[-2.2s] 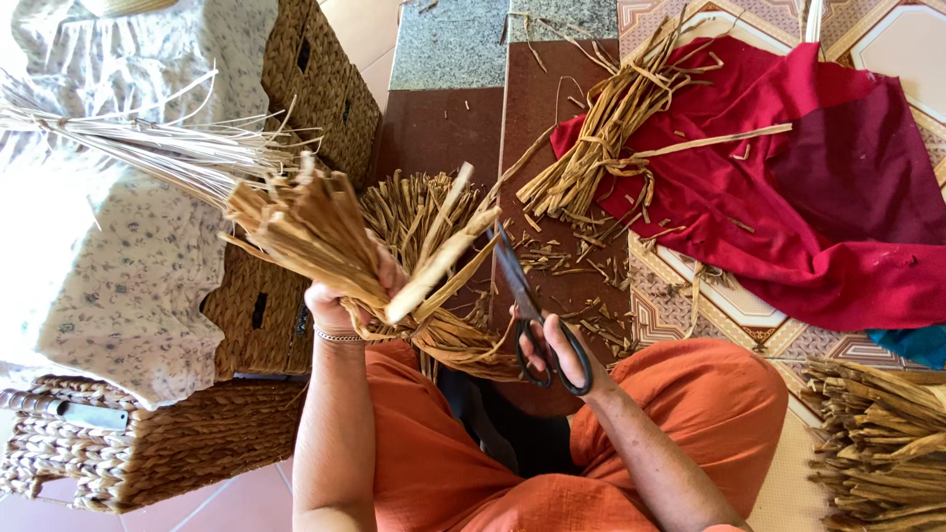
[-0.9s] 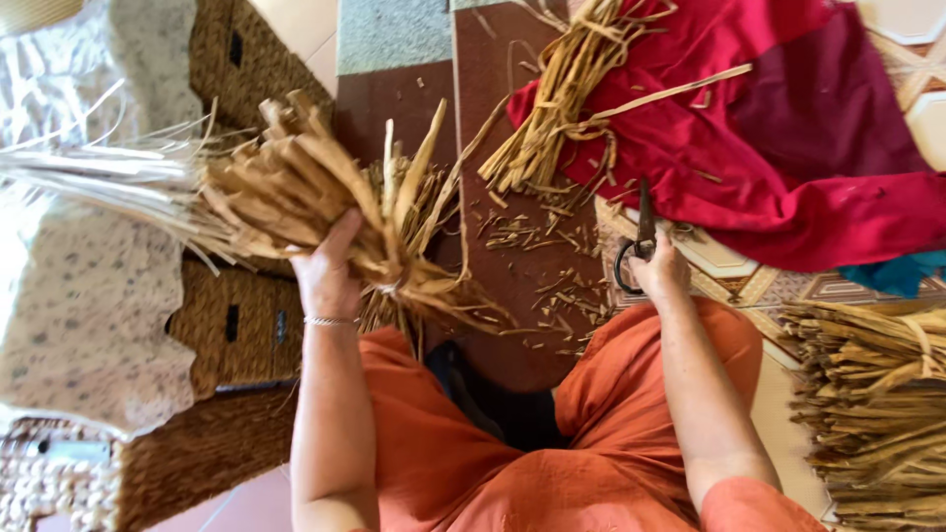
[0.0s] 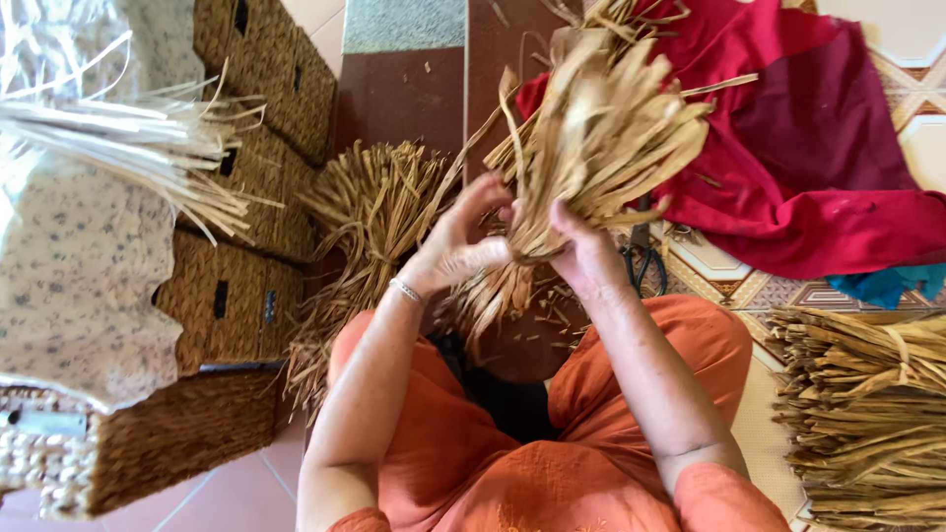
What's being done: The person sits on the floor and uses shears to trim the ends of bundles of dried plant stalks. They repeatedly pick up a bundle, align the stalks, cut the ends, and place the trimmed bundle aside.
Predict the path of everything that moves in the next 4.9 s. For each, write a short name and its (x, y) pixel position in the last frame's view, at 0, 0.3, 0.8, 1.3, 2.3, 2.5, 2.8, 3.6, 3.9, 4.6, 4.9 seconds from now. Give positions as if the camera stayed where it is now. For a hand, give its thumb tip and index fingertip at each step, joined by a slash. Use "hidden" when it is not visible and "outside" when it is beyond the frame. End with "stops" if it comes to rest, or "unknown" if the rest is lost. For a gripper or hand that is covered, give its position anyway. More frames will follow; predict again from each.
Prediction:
thick tied bundle of dried stalks: (569, 185) (610, 178) (497, 241) (547, 221) outside outside (895, 298) stops
ragged bundle of dried stalks: (606, 30) (606, 30) (606, 30) (606, 30) (606, 30) (606, 30) (606, 30) (606, 30) (606, 30) outside (734, 25)
left hand: (509, 260)/(496, 168) (557, 288)/(542, 233) (469, 276)/(470, 235) (504, 287)/(513, 231) (477, 277)/(483, 232) (489, 281)/(492, 237) (515, 285)/(518, 248) (547, 158)/(528, 137) (578, 135)/(538, 88) (569, 114)/(565, 105) (606, 179)/(598, 169)
right hand: (557, 209)/(534, 180) (610, 189)/(578, 172) (509, 337)/(545, 278) (573, 260)/(575, 239) outside outside outside (631, 164)/(625, 168) (623, 153)/(616, 158) (632, 153)/(623, 157) (643, 145)/(607, 157)

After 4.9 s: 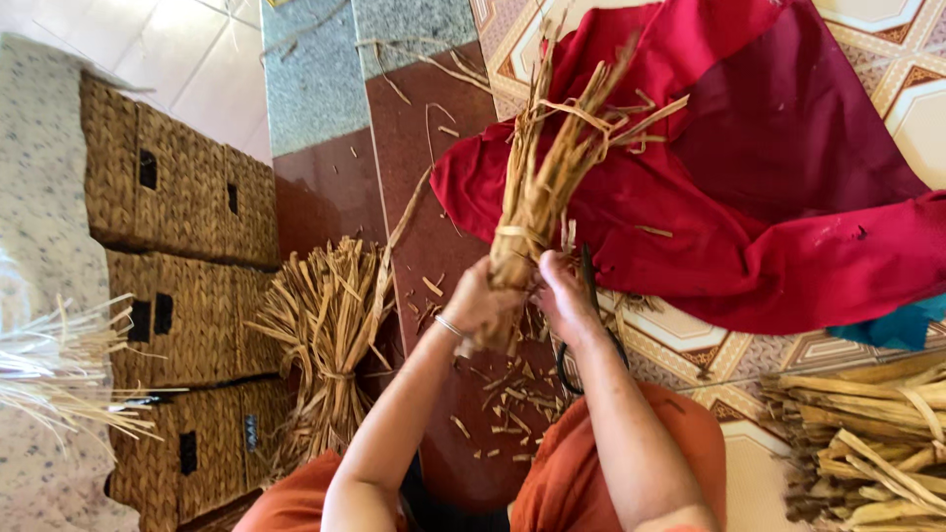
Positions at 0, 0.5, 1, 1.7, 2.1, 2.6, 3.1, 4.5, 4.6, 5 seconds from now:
ragged bundle of dried stalks: (540, 199) (556, 232) (673, 214) (798, 236) (781, 247) (740, 236) (657, 220) (665, 212) stops
straight single dried stalk: hidden hidden hidden (621, 147) (532, 252) (482, 267) (459, 255) hidden hidden hidden
long curved dried stalk: (396, 233) (396, 233) (396, 233) (396, 233) (396, 233) (396, 233) (396, 233) (360, 187) (356, 175) (317, 143)
left hand: (523, 290)/(517, 272) (558, 348)/(541, 287) (503, 258)/(505, 255) (598, 211)/(593, 188) (469, 249)/(490, 235) (531, 261)/(536, 281) (541, 271)/(541, 265) (356, 194)/(366, 195) (350, 177)/(362, 177) (297, 155)/(327, 162)
right hand: (548, 255)/(524, 258) (537, 280)/(548, 253) (635, 248)/(637, 242) (757, 270)/(759, 230) (761, 276)/(754, 241) (709, 263)/(707, 236) (618, 264)/(622, 241) (635, 245)/(633, 226) stops

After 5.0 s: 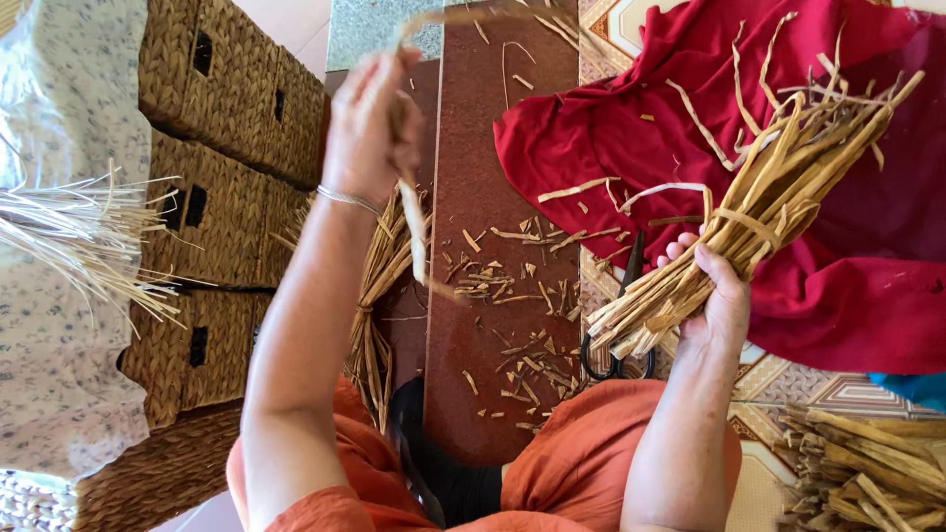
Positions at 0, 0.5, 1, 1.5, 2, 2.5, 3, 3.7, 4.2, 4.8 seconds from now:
ragged bundle of dried stalks: (746, 219) (742, 230) (689, 227) (668, 230) (671, 231) (676, 228) (641, 223) (558, 228) (460, 304) (420, 348)
long curved dried stalk: (402, 59) (475, 186) (492, 185) (549, 186) (554, 192) (557, 191) (557, 175) hidden hidden hidden
knotted dried stalk tie: hidden hidden hidden hidden hidden hidden hidden (539, 255) (454, 309) hidden
left hand: (386, 66)/(412, 82) (514, 274)/(496, 282) (543, 264)/(550, 260) (612, 276)/(620, 288) (608, 297)/(593, 288) (578, 347)/(569, 346) (610, 312)/(602, 251) (532, 326)/(530, 313) (452, 403)/(454, 362) (395, 367)/(405, 348)
right hand: (702, 250)/(705, 230) (700, 255)/(706, 238) (655, 262)/(655, 241) (637, 265)/(633, 245) (634, 257)/(622, 251) (656, 255)/(640, 240) (606, 265)/(598, 240) (591, 282)/(609, 261) (496, 331)/(501, 338) (431, 395)/(380, 384)

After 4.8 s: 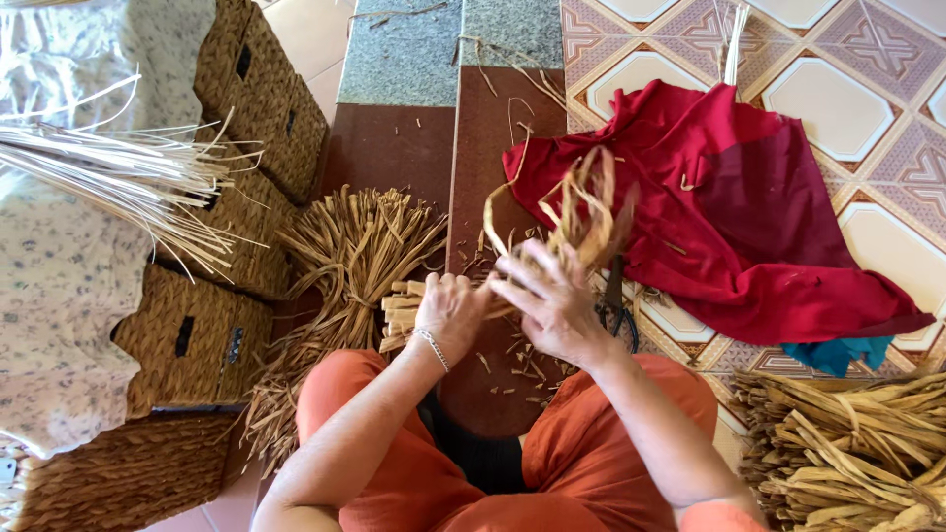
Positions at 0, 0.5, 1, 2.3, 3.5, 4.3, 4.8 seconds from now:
ragged bundle of dried stalks: (510, 273) (515, 279) (538, 282) (544, 320) (498, 314) (536, 335) (604, 273)
left hand: (470, 303)/(481, 287) (465, 307)/(473, 294) (501, 350)/(494, 322) (473, 388)/(483, 352) (392, 336)/(398, 324) (509, 423)/(514, 383) (535, 399)/(538, 346)
right hand: (528, 301)/(500, 281) (587, 263)/(592, 225) (546, 303)/(531, 293) (632, 258)/(623, 243) (767, 271)/(739, 279) (597, 301)/(542, 280) (591, 275)/(589, 237)

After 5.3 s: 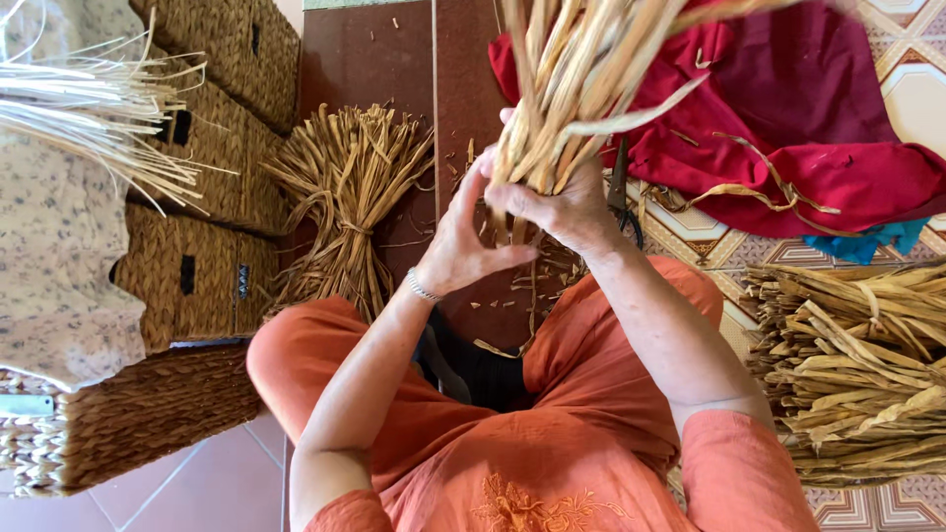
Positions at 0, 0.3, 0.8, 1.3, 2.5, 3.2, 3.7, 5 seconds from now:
black-handled shears: (619, 199) (619, 199) (619, 199) (619, 199) (619, 199) (604, 193) (607, 193) (533, 264)
ragged bundle of dried stalks: (554, 126) (530, 138) (556, 141) (576, 158) (527, 160) (401, 143) (380, 149) (395, 156)
left hand: (531, 254)/(493, 150) (536, 225)/(510, 154) (535, 225)/(523, 172) (518, 277)/(522, 218) (530, 243)/(528, 176) (395, 113)/(425, 145) (370, 115)/(400, 142) (393, 129)/(403, 159)
right hand: (493, 192)/(501, 130) (488, 197)/(496, 147) (509, 156)/(512, 139) (557, 137)/(563, 122) (463, 158)/(533, 57) (578, 226)/(602, 201) (595, 217)/(628, 197) (529, 280)/(514, 256)

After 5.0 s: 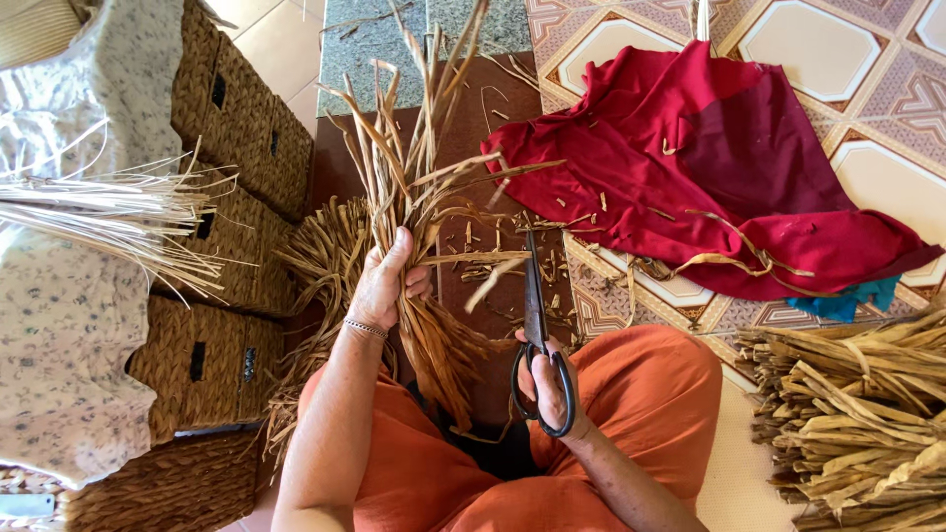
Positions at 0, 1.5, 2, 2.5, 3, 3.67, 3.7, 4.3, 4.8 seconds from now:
black-handled shears: (538, 343) (539, 337) (543, 336) (565, 302) (558, 283) (549, 340) (543, 339) (565, 315) (563, 295)
ragged bundle of dried stalks: (406, 251) (421, 251) (426, 256) (406, 257) (407, 261) (383, 252) (383, 252) (388, 251) (402, 246)
left hand: (405, 229)/(414, 253) (428, 242)/(435, 267) (449, 265)/(450, 265) (415, 249)/(424, 265) (411, 256)/(426, 271) (375, 246)/(407, 258) (375, 247)/(408, 259) (382, 251)/(404, 270) (419, 253)/(426, 264)
right hand: (535, 359)/(518, 335) (560, 345)/(508, 333) (565, 338)/(514, 335) (547, 309)/(567, 291) (541, 279)/(559, 283) (574, 328)/(522, 341) (568, 329)/(515, 343) (583, 303)/(534, 311) (553, 315)/(550, 276)

